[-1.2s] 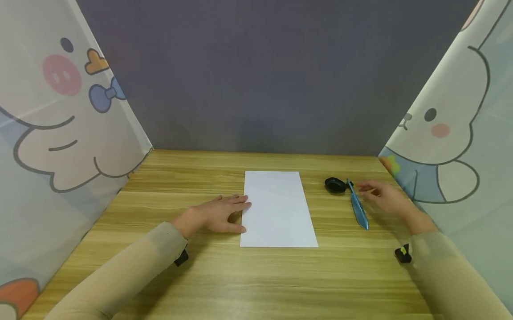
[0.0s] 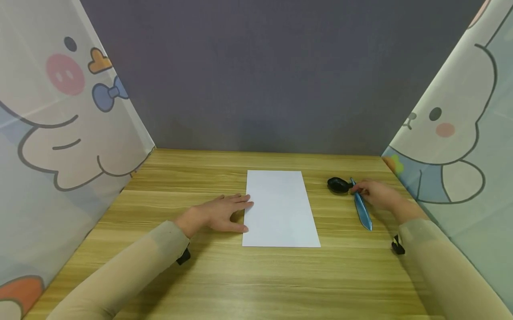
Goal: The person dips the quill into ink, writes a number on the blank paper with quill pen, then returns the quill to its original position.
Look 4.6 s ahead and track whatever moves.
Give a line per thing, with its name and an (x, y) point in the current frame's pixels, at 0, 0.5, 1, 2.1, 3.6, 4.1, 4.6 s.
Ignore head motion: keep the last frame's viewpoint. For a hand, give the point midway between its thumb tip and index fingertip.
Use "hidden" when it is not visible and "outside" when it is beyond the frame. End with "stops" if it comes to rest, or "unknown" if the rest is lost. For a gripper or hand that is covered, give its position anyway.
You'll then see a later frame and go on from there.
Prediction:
blue feather quill pen: (361, 205) (357, 199) (367, 176) (373, 160) (360, 163) (361, 160) (345, 151)
right hand: (360, 195) (362, 193) (363, 181) (358, 172) (350, 178) (347, 175) (330, 167)

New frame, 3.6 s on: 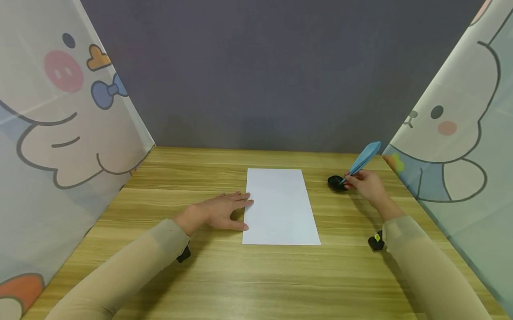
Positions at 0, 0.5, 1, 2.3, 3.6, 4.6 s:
blue feather quill pen: (361, 161) (362, 158) (346, 149) (305, 147) (301, 148) (299, 149)
right hand: (351, 177) (347, 173) (330, 165) (292, 160) (288, 161) (288, 162)

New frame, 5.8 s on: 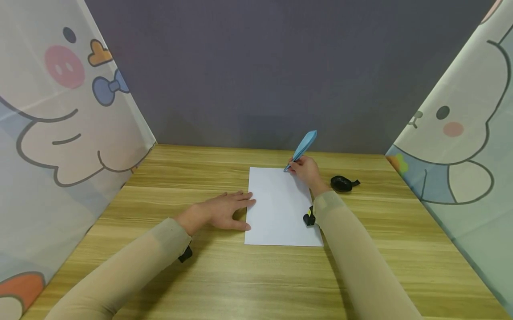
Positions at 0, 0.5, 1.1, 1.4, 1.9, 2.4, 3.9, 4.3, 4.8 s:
blue feather quill pen: (301, 149) (299, 149) (294, 150) (291, 151) (287, 153) (282, 155) (270, 164) (270, 166) (269, 168)
right hand: (291, 162) (288, 163) (283, 164) (281, 165) (277, 167) (272, 170) (261, 183) (260, 187) (260, 189)

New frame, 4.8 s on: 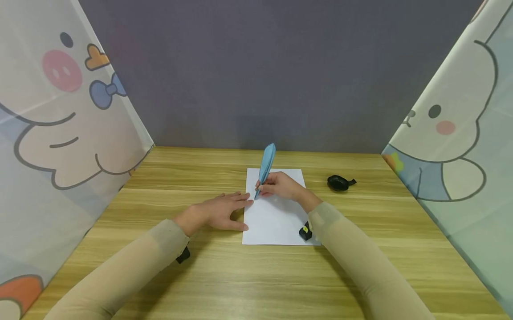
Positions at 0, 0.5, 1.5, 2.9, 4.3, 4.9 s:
blue feather quill pen: (265, 169) (263, 174) (262, 183) (273, 193) (295, 196) (301, 195)
right hand: (257, 190) (255, 195) (256, 207) (268, 218) (290, 222) (297, 220)

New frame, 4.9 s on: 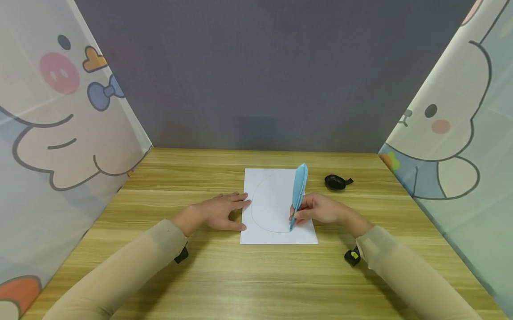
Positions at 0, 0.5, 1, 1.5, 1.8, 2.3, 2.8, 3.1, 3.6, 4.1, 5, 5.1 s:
blue feather quill pen: (298, 195) (302, 193) (306, 191) (309, 186) (311, 183) (313, 176) (313, 170) (312, 167) (309, 163) (305, 161) (291, 161) (290, 161)
right hand: (295, 219) (298, 218) (303, 215) (306, 211) (308, 207) (309, 198) (307, 191) (306, 187) (302, 183) (297, 179) (283, 179) (281, 179)

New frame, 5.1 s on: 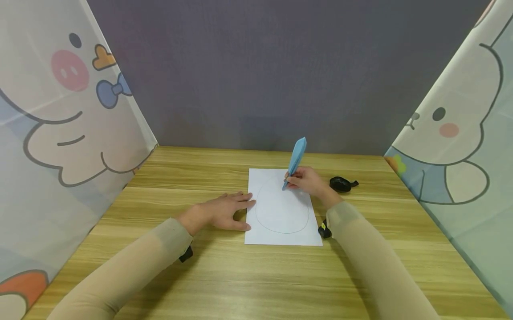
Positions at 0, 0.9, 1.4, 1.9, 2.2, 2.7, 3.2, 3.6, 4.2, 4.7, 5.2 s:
blue feather quill pen: (295, 162) (285, 161) (280, 162) (274, 164) (271, 164) (267, 166) (265, 167) (274, 164) (315, 161) (333, 166) (334, 168)
right hand: (286, 180) (278, 180) (272, 181) (266, 183) (264, 184) (260, 187) (258, 188) (265, 185) (303, 180) (321, 186) (327, 184)

